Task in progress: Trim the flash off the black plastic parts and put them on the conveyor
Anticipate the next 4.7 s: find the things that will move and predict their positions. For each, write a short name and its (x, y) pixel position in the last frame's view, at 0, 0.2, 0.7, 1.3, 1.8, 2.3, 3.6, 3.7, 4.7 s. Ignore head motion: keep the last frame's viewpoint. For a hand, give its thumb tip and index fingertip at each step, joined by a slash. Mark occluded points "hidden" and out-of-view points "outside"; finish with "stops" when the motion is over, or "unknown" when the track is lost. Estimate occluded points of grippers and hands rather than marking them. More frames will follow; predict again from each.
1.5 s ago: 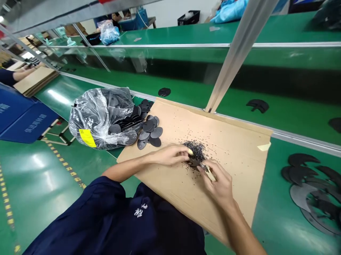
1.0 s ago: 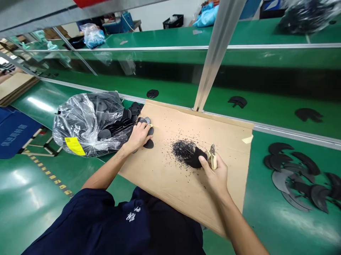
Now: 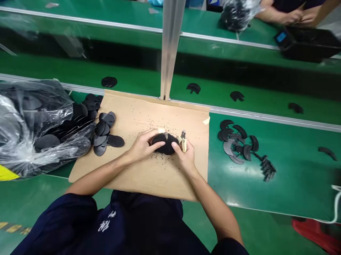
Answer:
yellow-handled cutters: (184, 142) (183, 141) (184, 141) (184, 146) (179, 151) (177, 152) (173, 145) (172, 144) (169, 145)
black notched plastic part: (169, 145) (169, 144) (171, 145) (169, 143) (165, 147) (163, 147) (158, 142) (158, 142) (158, 146)
black oval plastic plate: (159, 142) (161, 142) (167, 144) (163, 143) (159, 147) (159, 146) (154, 142) (154, 142) (155, 147)
left hand: (165, 140)/(166, 132) (167, 141)/(167, 129) (166, 141)/(173, 131) (167, 143)/(167, 133) (167, 151)/(167, 142) (165, 148)/(168, 141) (161, 144)/(163, 138) (160, 144)/(163, 138) (159, 146)/(163, 144)
right hand: (172, 140)/(175, 141) (171, 141)/(174, 142) (172, 140)/(173, 140) (170, 143)/(173, 143) (168, 147)/(169, 145) (165, 149)/(167, 147) (169, 145)/(167, 137) (170, 145)/(167, 137) (172, 142)/(170, 141)

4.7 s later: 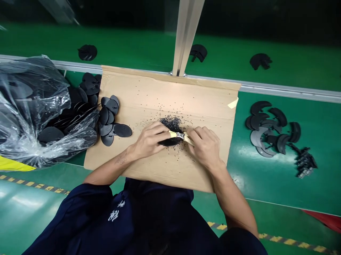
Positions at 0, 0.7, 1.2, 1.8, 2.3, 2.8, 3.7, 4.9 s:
yellow-handled cutters: (184, 137) (192, 136) (198, 149) (187, 141) (186, 142) (186, 142) (186, 149) (199, 137)
black notched plastic part: (172, 140) (172, 136) (177, 142) (177, 142) (176, 142) (177, 143) (179, 148) (109, 52)
black oval plastic plate: (167, 141) (166, 136) (173, 141) (172, 141) (172, 141) (172, 143) (176, 148) (108, 55)
left hand: (173, 140)/(177, 137) (174, 138)/(173, 132) (171, 137)/(177, 133) (174, 142)/(180, 136) (173, 143)/(181, 135) (175, 147)/(179, 138) (177, 146)/(182, 136) (189, 48)/(184, 43)
right hand: (188, 134)/(185, 133) (186, 135)/(185, 129) (186, 143)/(185, 141) (188, 136)/(185, 134) (188, 136)/(185, 134) (188, 135)/(185, 137) (185, 142)/(181, 140) (200, 132)/(192, 132)

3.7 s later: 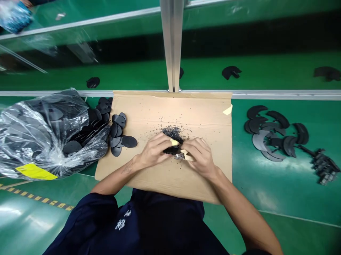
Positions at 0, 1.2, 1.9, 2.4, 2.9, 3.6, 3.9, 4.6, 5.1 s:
yellow-handled cutters: (184, 155) (196, 143) (181, 158) (196, 144) (203, 140) (203, 140) (203, 139) (202, 143) (196, 152)
black notched plastic part: (173, 150) (114, 84) stops
black notched plastic part: (182, 72) hidden (160, 155) (177, 144) (186, 144) (185, 143) (185, 140) (184, 141) (176, 147)
black oval plastic plate: (170, 150) (113, 85) stops
black oval plastic plate: hidden hidden hidden (112, 130) (169, 129) (165, 133) (175, 140) (178, 141) (172, 148)
left hand: (176, 153)/(179, 143) (181, 72)/(178, 68) (164, 152)/(167, 149) (111, 121)/(111, 124) (166, 131)/(162, 125) (160, 128)/(158, 128) (171, 135)/(170, 128) (177, 137)/(179, 136) (182, 151)/(184, 140)
right hand: (183, 149)/(179, 147) (197, 139)/(189, 138) (178, 154)/(170, 154) (183, 142)/(185, 140) (188, 139)/(191, 137) (190, 138)/(192, 139) (189, 138)/(191, 139) (185, 142)/(188, 138) (184, 148)/(183, 147)

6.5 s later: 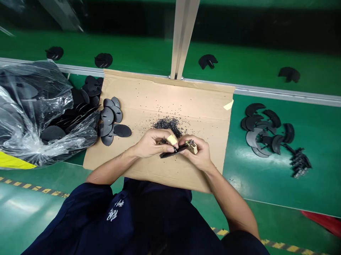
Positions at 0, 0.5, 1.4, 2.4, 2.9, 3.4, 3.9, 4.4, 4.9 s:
yellow-handled cutters: (192, 147) (200, 141) (184, 140) (188, 142) (201, 140) (186, 141) (186, 143) (190, 134) (192, 142)
black notched plastic part: (176, 149) (180, 141) (171, 137) (172, 137) (173, 137) (175, 141) (175, 142) (172, 132) (172, 129)
black oval plastic plate: (169, 152) (174, 143) (166, 136) (167, 136) (168, 136) (171, 140) (171, 141) (167, 132) (167, 128)
left hand: (176, 151)/(178, 148) (172, 148)/(186, 139) (174, 141)/(176, 134) (173, 138)/(171, 133) (167, 134)/(175, 132) (171, 139)/(177, 135) (171, 140)/(177, 136) (168, 133)/(174, 127) (169, 118)/(171, 121)
right hand: (178, 151)/(179, 145) (181, 142)/(186, 138) (182, 136)/(179, 133) (181, 139)/(179, 134) (192, 136)/(189, 132) (188, 136)/(183, 133) (188, 135)/(183, 136) (186, 133)/(183, 127) (189, 138)/(186, 135)

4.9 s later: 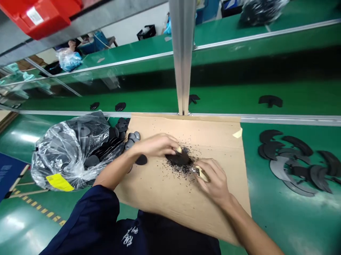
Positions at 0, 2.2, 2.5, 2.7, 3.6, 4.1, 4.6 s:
yellow-handled cutters: (200, 172) (202, 176) (212, 173) (208, 163) (207, 166) (207, 166) (204, 167)
black notched plastic part: (179, 159) hidden (140, 111) stops
black notched plastic part: (194, 98) (177, 168) (191, 168) (196, 162) (192, 165) (193, 167) (189, 167)
black oval plastic plate: (175, 158) hidden (140, 112) stops
black oval plastic plate: (141, 159) (141, 159) (141, 159) (141, 159) (182, 164) (180, 161) (181, 165)
right hand: (196, 168)/(193, 165) (190, 176)/(191, 167) (199, 168)/(197, 163) (193, 159)/(196, 158) (192, 162)/(197, 164) (193, 162)/(197, 163) (190, 165)/(194, 164)

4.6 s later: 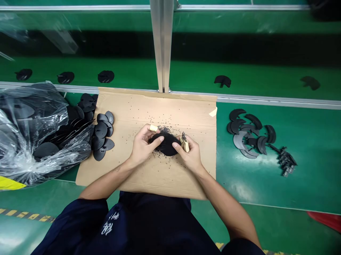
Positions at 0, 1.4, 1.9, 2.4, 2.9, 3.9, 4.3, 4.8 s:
yellow-handled cutters: (184, 142) (184, 148) (183, 153) (181, 153) (182, 152) (176, 146) (176, 142) (180, 147)
black notched plastic part: (170, 145) (170, 144) (170, 149) (168, 149) (168, 150) (162, 146) (161, 145) (164, 144)
black oval plastic plate: (163, 142) (162, 146) (166, 149) (165, 149) (163, 151) (158, 148) (156, 147) (158, 145)
left hand: (162, 134)/(157, 131) (170, 147)/(172, 134) (169, 150)/(174, 139) (167, 150)/(172, 140) (169, 153)/(171, 141) (166, 149)/(168, 143) (166, 148)/(169, 142) (164, 143)/(162, 137)
right hand: (172, 141)/(176, 141) (173, 145)/(173, 142) (174, 148)/(172, 147) (172, 149)/(169, 147) (169, 149)/(170, 148) (177, 141)/(171, 139) (179, 139)/(174, 139) (172, 144)/(171, 141)

